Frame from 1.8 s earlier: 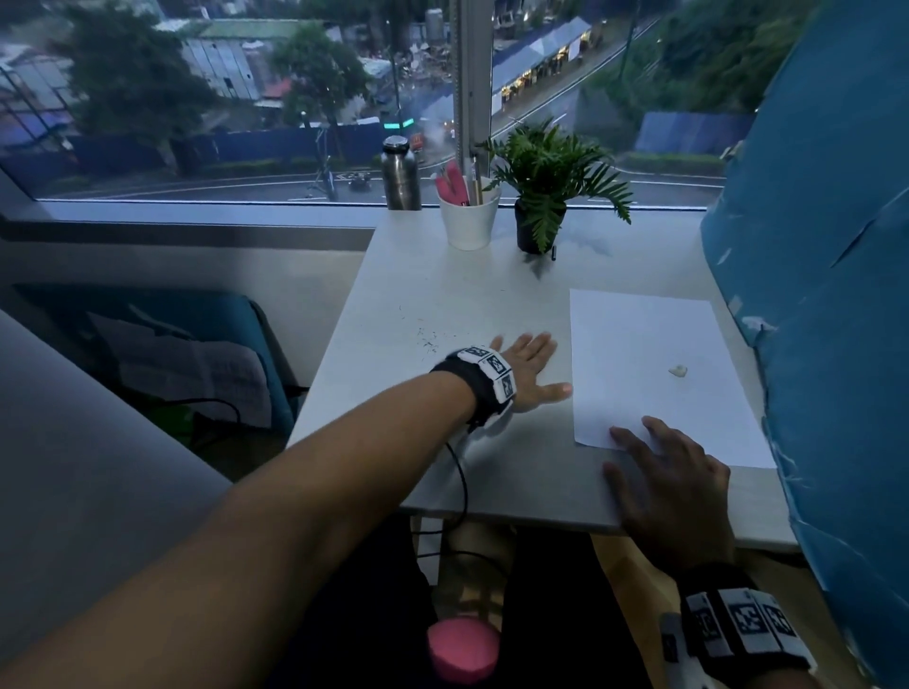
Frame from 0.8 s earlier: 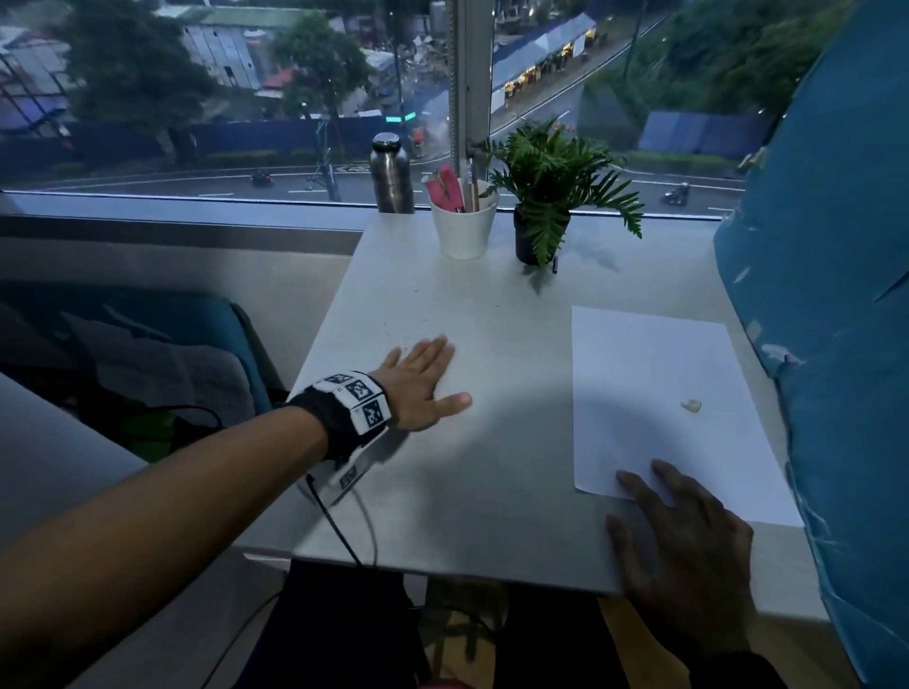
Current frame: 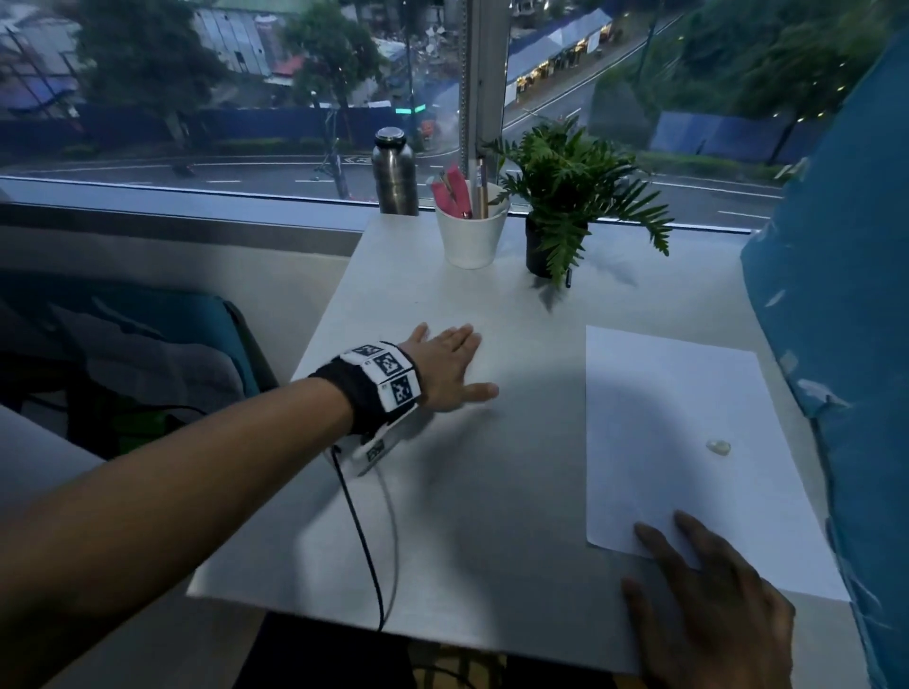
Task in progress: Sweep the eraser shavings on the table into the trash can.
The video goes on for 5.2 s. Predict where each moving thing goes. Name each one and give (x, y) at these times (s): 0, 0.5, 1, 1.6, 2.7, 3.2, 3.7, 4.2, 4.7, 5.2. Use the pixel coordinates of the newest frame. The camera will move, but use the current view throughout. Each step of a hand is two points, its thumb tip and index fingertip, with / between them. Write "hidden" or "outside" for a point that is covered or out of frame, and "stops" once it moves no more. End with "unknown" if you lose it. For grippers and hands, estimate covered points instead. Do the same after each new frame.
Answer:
dark eraser shavings: hidden (410, 393) (410, 388) (410, 388) (410, 388) (404, 391) (398, 393) (374, 379) (368, 371) (361, 363)
left hand: (495, 388)/(476, 331) (465, 366)/(462, 316) (422, 325)/(418, 286) (396, 362)/(383, 313) (437, 345)/(425, 296) (417, 434)/(425, 373) (436, 490)/(462, 423) (418, 487)/(430, 403) (392, 441)/(396, 367) (382, 429)/(385, 358)
right hand: (633, 583)/(643, 546) (614, 584)/(634, 575) unknown

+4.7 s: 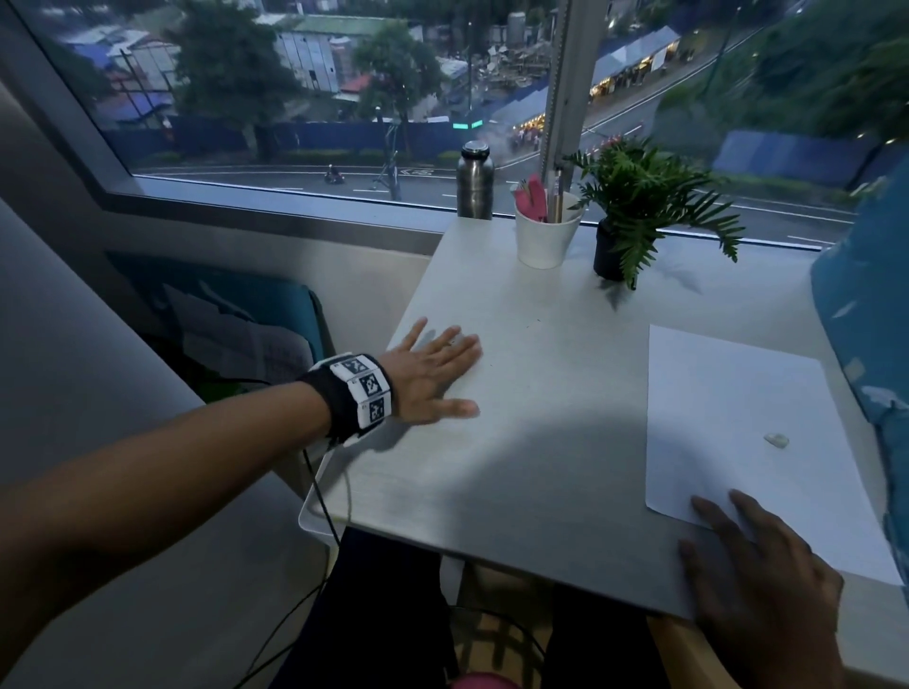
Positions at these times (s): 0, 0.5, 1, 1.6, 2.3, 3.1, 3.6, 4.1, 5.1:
left hand: (478, 406)/(480, 346) (467, 397)/(469, 339) (499, 392)/(493, 343) (467, 404)/(473, 345) (582, 385)/(562, 327) (554, 382)/(535, 318) (492, 378)/(485, 335) unknown

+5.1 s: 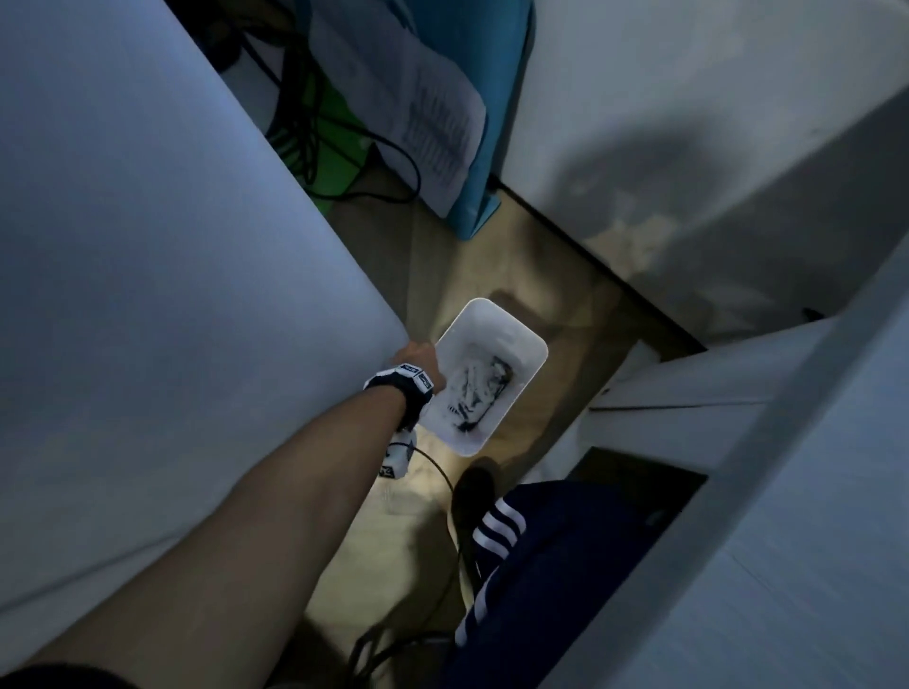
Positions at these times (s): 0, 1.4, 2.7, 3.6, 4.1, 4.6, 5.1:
dark eraser shavings: outside outside (880, 377) hidden hidden hidden hidden
small white trash can: hidden hidden (631, 371) (615, 385) (621, 399) (585, 422) (590, 417)

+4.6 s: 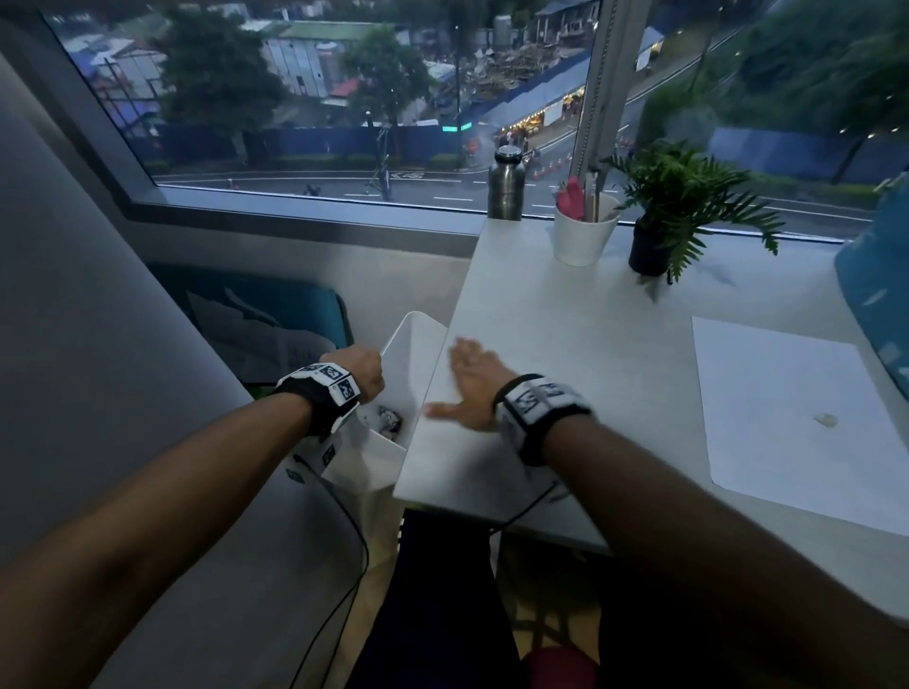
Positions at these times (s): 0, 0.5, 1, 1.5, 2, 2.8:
small white trash can: (393, 398) (393, 394) (389, 414) (385, 416) (392, 396) (395, 391)
left hand: (370, 374)/(365, 374) (374, 378)/(364, 378) (364, 392)/(358, 395) (361, 393)/(352, 394) (368, 373)/(358, 373) (369, 365)/(360, 365)
right hand: (423, 406)/(457, 342) (341, 461)/(378, 385) (454, 425)/(522, 364) (423, 385)/(428, 380) (499, 365)/(555, 325) (463, 358)/(541, 334)

